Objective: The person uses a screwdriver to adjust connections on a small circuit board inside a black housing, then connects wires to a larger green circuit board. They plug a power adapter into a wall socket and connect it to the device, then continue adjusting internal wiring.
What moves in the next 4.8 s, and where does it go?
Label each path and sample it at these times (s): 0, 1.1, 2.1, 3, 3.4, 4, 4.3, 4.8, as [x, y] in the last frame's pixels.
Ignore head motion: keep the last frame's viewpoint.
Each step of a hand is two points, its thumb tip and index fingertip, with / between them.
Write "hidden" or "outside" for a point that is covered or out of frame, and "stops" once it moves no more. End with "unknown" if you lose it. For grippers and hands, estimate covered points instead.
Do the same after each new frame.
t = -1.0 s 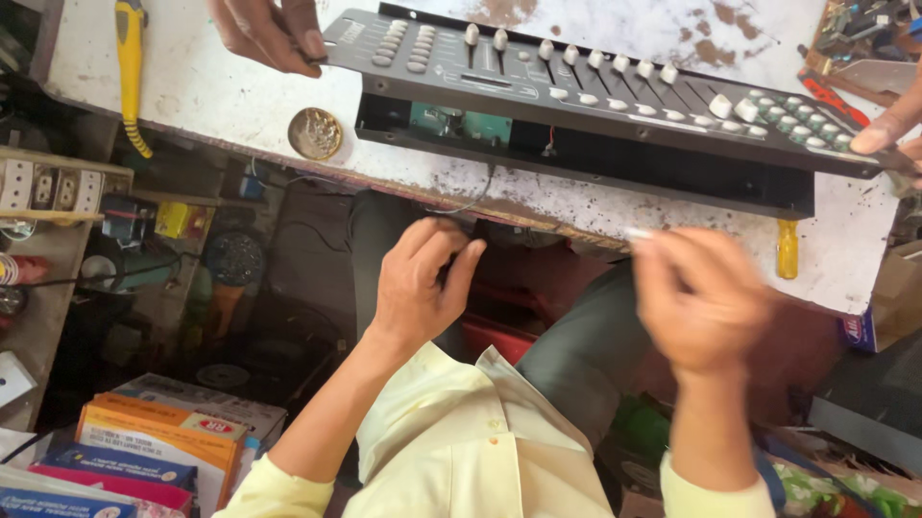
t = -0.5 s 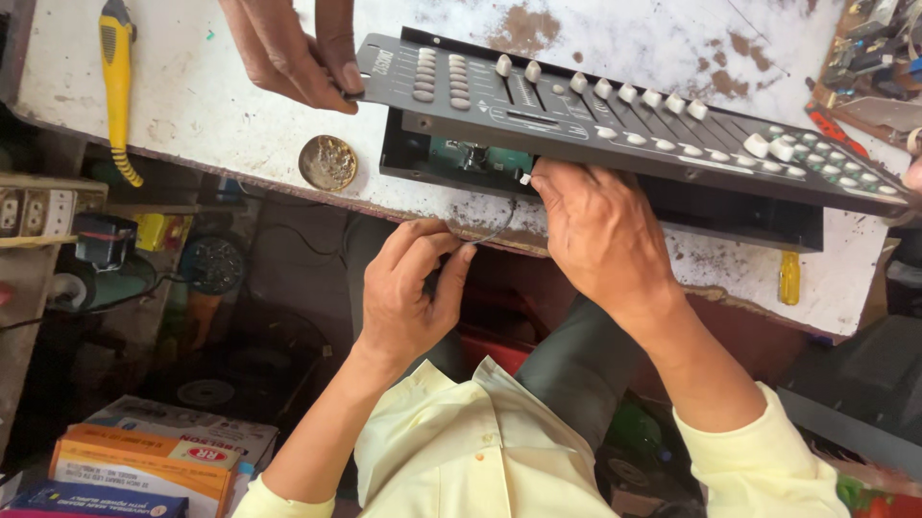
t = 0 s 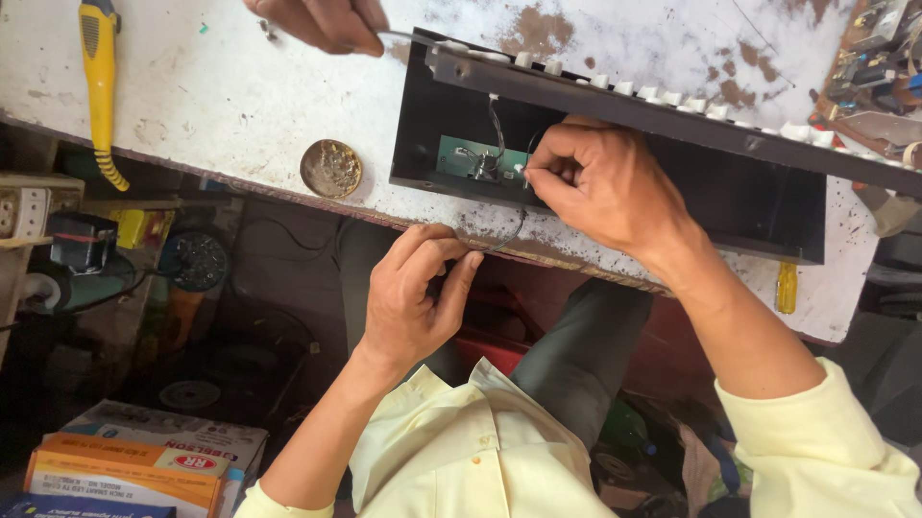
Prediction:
thin wire with small white connector: [523, 170] [509, 171] [509, 173] [517, 148] [531, 158] [525, 160] [525, 140] [530, 144]
left hand: [476, 254]/[464, 251] [460, 257]/[446, 255] [467, 263]/[454, 267] [531, 172]/[529, 145] [513, 142]/[520, 133] [515, 119]/[514, 112] [509, 129]/[513, 121] [507, 134]/[513, 131]
right hand: [533, 174]/[537, 170] [523, 175]/[522, 172] [521, 174]/[520, 168] [530, 167]/[526, 157] [534, 172]/[534, 155] [545, 169]/[527, 154] [539, 144]/[523, 138] [540, 131]/[575, 125]

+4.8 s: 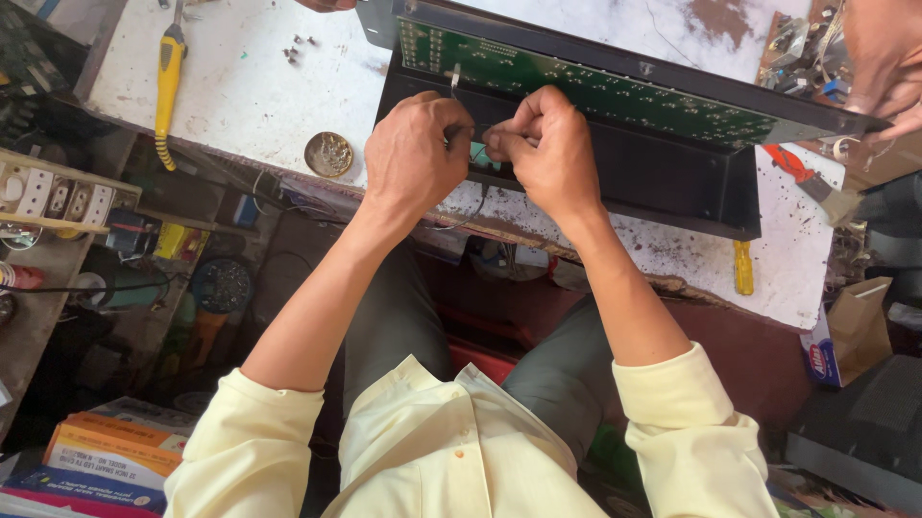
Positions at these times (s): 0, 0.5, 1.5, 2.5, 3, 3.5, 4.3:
right hand: [490, 132]/[517, 125] [488, 135]/[517, 128] [487, 138]/[509, 139] [487, 138]/[504, 130] [487, 139]/[492, 120] [487, 133]/[482, 124] [494, 133]/[487, 130]

